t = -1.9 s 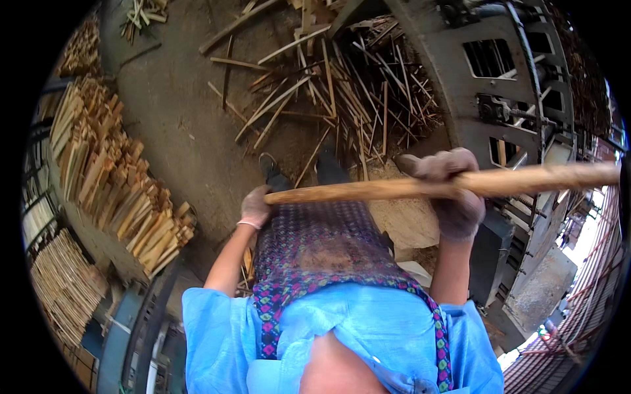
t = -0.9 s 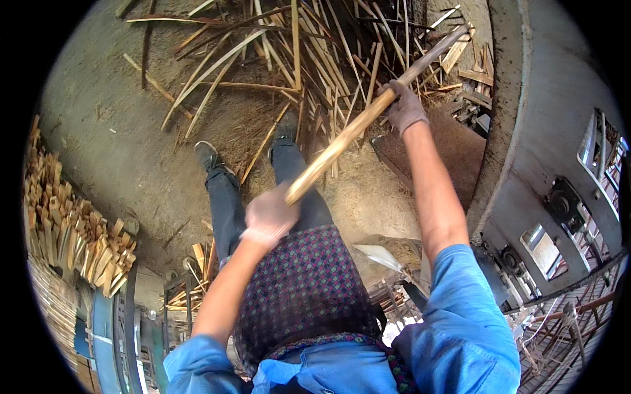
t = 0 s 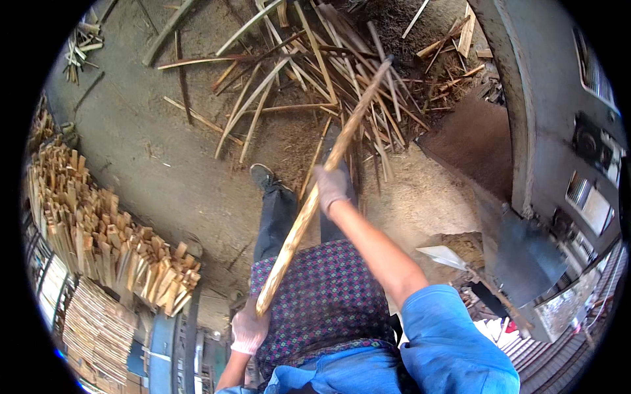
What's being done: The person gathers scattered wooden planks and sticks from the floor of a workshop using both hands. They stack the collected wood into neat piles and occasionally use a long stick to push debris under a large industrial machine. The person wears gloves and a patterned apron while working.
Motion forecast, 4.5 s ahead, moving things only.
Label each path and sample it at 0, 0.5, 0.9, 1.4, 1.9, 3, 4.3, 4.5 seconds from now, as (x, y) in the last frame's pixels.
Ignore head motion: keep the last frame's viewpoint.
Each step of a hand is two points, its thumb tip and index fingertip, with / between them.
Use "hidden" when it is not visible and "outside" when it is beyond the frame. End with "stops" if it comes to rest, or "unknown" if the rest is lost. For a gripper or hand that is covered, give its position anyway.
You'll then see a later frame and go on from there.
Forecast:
long wooden-handled rake: (327, 169) (287, 209) (324, 200) (341, 301) (584, 283) (603, 233) (609, 262) (609, 262)
pile of thin wood scraps: (335, 79) (303, 118) (311, 114) stops
left hand: (267, 310)/(258, 303) (240, 347)/(236, 342) (240, 327)/(235, 325) (158, 305)/(148, 291) (293, 268)/(265, 265) (244, 287)/(252, 272) (87, 249)/(93, 243) (87, 216)/(93, 211)
right hand: (317, 168)/(313, 177) (264, 238)/(266, 243) (277, 255)/(276, 256) (343, 330)/(341, 322) (547, 320)/(549, 280) (599, 261)/(596, 239) (223, 44)/(254, 36) (220, 51)/(255, 28)

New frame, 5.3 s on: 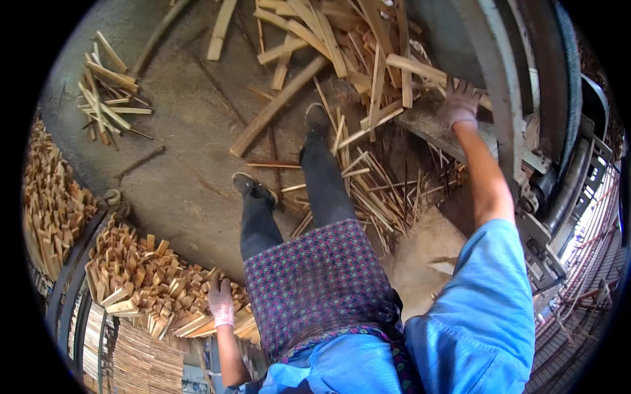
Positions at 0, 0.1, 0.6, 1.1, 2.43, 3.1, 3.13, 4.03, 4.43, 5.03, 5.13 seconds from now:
bundle of wooden planks: (429, 73) (435, 78) (426, 82) (354, 37) (274, 113) (275, 117) (276, 115) (285, 119) (286, 125) (291, 158) (278, 154)
left hand: (225, 281)/(220, 274) (235, 271)/(230, 263) (328, 166)/(320, 156) (330, 80)/(321, 68) (253, 113)/(262, 111) (271, 114)/(270, 114) (272, 114)/(272, 114) (284, 126)/(293, 121) (280, 130)/(291, 123) (252, 157)/(268, 151) (240, 153)/(257, 148)
right hand: (443, 111)/(454, 76) (451, 102)/(455, 77) (457, 105)/(457, 97) (379, 71)/(389, 63) (263, 88)/(281, 84) (301, 107)/(316, 96) (300, 104)/(315, 94) (293, 106)/(310, 98) (284, 113)/(299, 111) (267, 138)/(283, 146) (256, 133)/(269, 141)

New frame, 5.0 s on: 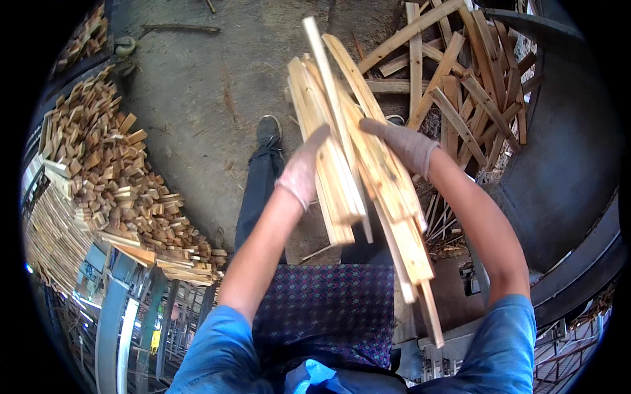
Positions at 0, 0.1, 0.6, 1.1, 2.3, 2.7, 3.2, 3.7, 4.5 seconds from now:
bundle of wooden planks: (357, 158) (344, 140) (320, 129) (318, 129) (111, 232) (112, 228) hidden hidden hidden
left hand: (324, 126)/(339, 130) (312, 109)/(328, 116) (289, 122)/(307, 125) (292, 117)/(311, 123) (155, 284)/(152, 253) (135, 250)/(140, 245) (178, 240)/(159, 232) (362, 191)/(351, 174) (446, 124)/(432, 118)
right hand: (360, 123)/(358, 138) (351, 107)/(347, 121) (335, 100)/(337, 111) (323, 99)/(333, 111) (120, 296)/(96, 241) (135, 264)/(127, 237) (364, 186)/(389, 176) (476, 150)/(496, 151) (451, 137)/(462, 128)

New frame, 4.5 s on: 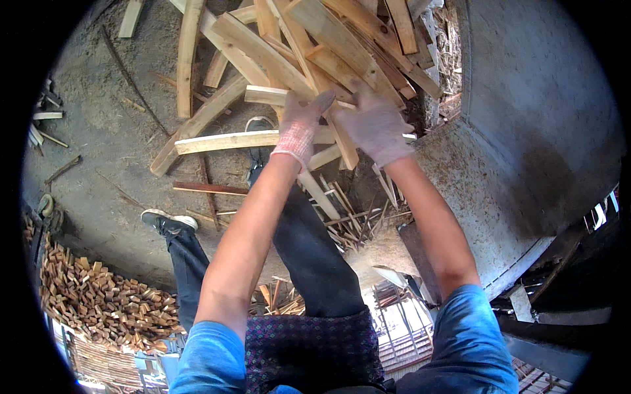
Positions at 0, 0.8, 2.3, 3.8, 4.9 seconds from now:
bundle of wooden planks: (306, 59) (320, 67) (195, 145) (288, 90) (188, 108)
left hand: (328, 94)/(312, 91) (312, 120)/(329, 120) (224, 176)/(227, 166) (302, 103)/(275, 96) (179, 115)/(156, 119)
right hand: (339, 113)/(358, 84) (322, 181)/(340, 165) (335, 134)/(369, 111) (365, 97)/(393, 73) (254, 93)/(269, 63)

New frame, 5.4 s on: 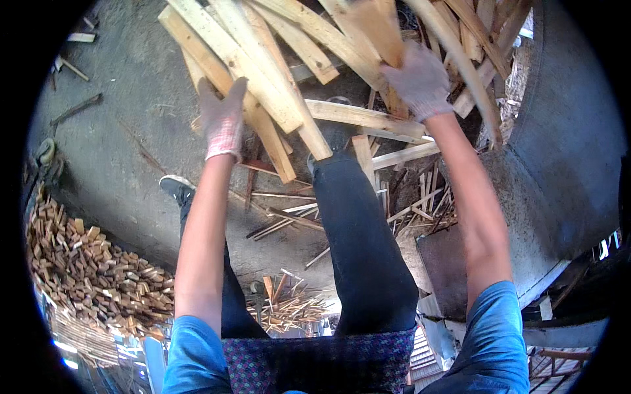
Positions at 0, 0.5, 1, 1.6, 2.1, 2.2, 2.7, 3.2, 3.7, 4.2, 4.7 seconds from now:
bundle of wooden planks: (271, 64) (283, 61) (287, 82) (285, 84) (317, 67) (317, 67) (277, 67) (262, 79) (247, 104) (189, 125) (106, 263)
left hand: (246, 79)/(202, 83) (260, 68)/(209, 59) (359, 133)/(361, 115) (380, 129)/(386, 120) (445, 213)/(469, 188) (425, 160)/(414, 113) (208, 66)/(183, 79) (225, 65)/(229, 67) (215, 63)/(230, 61) (165, 118)/(181, 99) (123, 246)/(154, 208)
right hand: (381, 65)/(403, 47) (408, 45)/(444, 37) (419, 55)/(416, 61) (413, 127)/(406, 130) (439, 171)/(434, 162) (425, 152)/(449, 138) (365, 16)/(392, 9) (276, 65)/(311, 33) (256, 39)/(256, 61) (177, 97)/(212, 68) (111, 259)/(141, 214)

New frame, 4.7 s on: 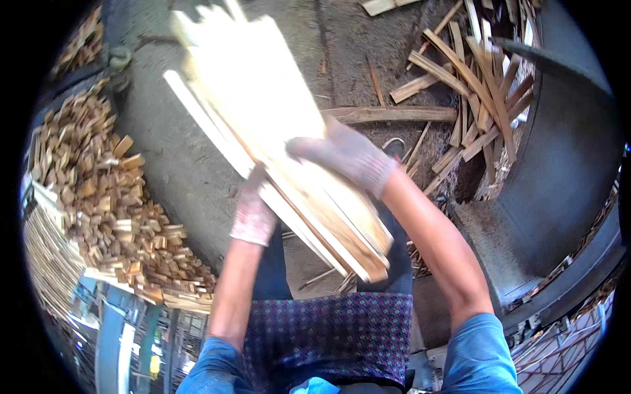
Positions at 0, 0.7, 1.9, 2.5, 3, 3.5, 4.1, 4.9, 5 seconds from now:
bundle of wooden planks: (281, 148) (325, 169) (144, 326) (154, 291) (154, 296) (127, 274) hidden hidden hidden
left hand: (261, 157)/(276, 152) (299, 131)/(317, 135) (196, 335)/(200, 299) (159, 295)/(165, 285) (169, 287)/(170, 294) (196, 282)/(177, 286) (208, 283)/(190, 277) (359, 233)/(351, 208) (358, 217)/(350, 193)
right hand: (290, 147)/(302, 141) (338, 119)/(325, 139) (170, 357)/(147, 296) (161, 299)/(141, 279) (171, 292)/(159, 283) (157, 299)/(140, 290) (390, 206)/(407, 196) (447, 120)/(463, 115) (449, 118)/(460, 120)

